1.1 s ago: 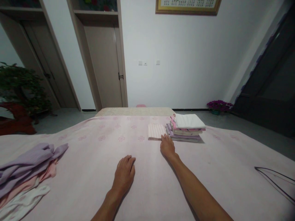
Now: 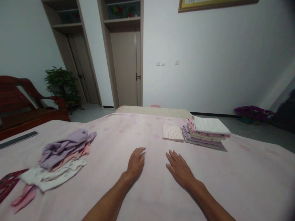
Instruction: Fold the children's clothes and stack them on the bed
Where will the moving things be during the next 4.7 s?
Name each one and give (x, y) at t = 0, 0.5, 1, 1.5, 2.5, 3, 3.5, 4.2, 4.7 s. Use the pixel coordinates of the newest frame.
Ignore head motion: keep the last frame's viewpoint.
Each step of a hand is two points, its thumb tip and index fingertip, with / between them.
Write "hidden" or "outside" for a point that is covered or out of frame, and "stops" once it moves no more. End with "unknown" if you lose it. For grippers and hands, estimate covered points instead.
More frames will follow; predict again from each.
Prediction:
lavender ribbed children's pants: (67, 147) (70, 144) (92, 137) (125, 158) (151, 168) (144, 165) (157, 155) (170, 158) (167, 161)
left hand: (141, 156)/(144, 149) (78, 140)/(76, 138) (98, 131)/(98, 128) (126, 148)/(126, 144) (155, 160)/(158, 154) (131, 155)/(133, 146) (126, 146)/(123, 139) (164, 188)/(172, 177) (130, 155)/(129, 158)
right hand: (167, 165)/(166, 154) (168, 164)/(167, 155) (170, 164)/(168, 155) (174, 162)/(171, 158) (187, 154)/(178, 154) (160, 175)/(163, 173) (190, 147)/(184, 140) (202, 160)/(200, 154) (204, 164)/(200, 155)

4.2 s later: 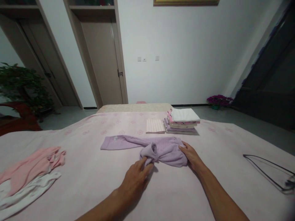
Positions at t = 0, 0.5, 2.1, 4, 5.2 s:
lavender ribbed children's pants: (152, 149) (149, 153) (154, 166) (152, 165) (152, 165)
left hand: (145, 178)/(152, 167) (111, 155)/(110, 158) (113, 141)/(111, 138) (101, 148)/(100, 148) (135, 167)/(140, 160)

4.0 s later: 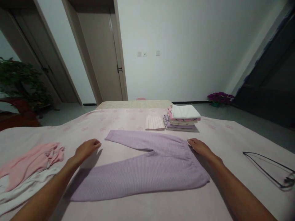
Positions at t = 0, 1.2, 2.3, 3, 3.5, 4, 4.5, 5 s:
left hand: (100, 144)/(99, 145) (134, 164)/(139, 157) (116, 193)/(123, 190) (112, 177)/(120, 171) (102, 196)/(105, 198) (98, 186)/(104, 168) (127, 158)/(128, 159) (151, 150)/(150, 148)
right hand: (187, 140)/(188, 142) (171, 155)/(170, 143) (187, 182)/(184, 183) (188, 173)/(177, 163) (205, 174)/(197, 177) (173, 170)/(169, 155) (170, 147)/(168, 141) (166, 148)/(167, 140)

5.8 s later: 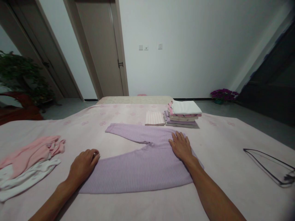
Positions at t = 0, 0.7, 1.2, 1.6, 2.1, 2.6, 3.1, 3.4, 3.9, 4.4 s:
lavender ribbed children's pants: (147, 156) (143, 158) (143, 163) (143, 163) (143, 163) (149, 155) (149, 154) stops
left hand: (98, 155)/(98, 155) (92, 156)/(92, 152) (100, 167)/(102, 154) (107, 149)/(109, 143) (150, 156)/(154, 147) (121, 130)/(122, 127) (114, 118)/(112, 119) (119, 118)/(117, 119) (113, 137)/(113, 132) (92, 161)/(90, 161)

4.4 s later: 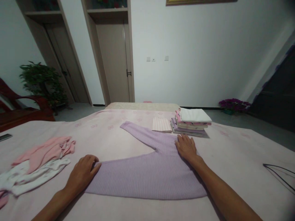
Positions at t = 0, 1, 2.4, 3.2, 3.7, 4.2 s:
left hand: (100, 163)/(98, 163) (125, 159)/(127, 158) (135, 130)/(137, 131) (134, 132)/(133, 127) (128, 129)/(126, 125) unknown
right hand: (177, 141)/(178, 136) (173, 155)/(172, 147) (178, 151)/(177, 145) stops

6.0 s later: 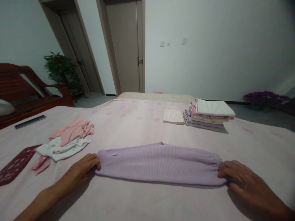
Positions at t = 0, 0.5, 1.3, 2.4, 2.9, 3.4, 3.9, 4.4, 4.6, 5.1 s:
lavender ribbed children's pants: (159, 164) (158, 165) (168, 144) (170, 145) (175, 144) (177, 144) (172, 144) (172, 144) (172, 144) (166, 144)
left hand: (91, 170)/(97, 170) (102, 158)/(101, 152) (123, 133)/(120, 135) (168, 129)/(167, 132) (177, 134)/(174, 135) unknown
right hand: (231, 183)/(222, 177) (207, 158)/(211, 158) (218, 143)/(219, 143) (206, 143)/(203, 139) (207, 144)/(202, 140) (207, 144)/(202, 141) (206, 143)/(206, 139) (201, 145)/(203, 137) (201, 146)/(203, 139) (201, 146)/(203, 140)

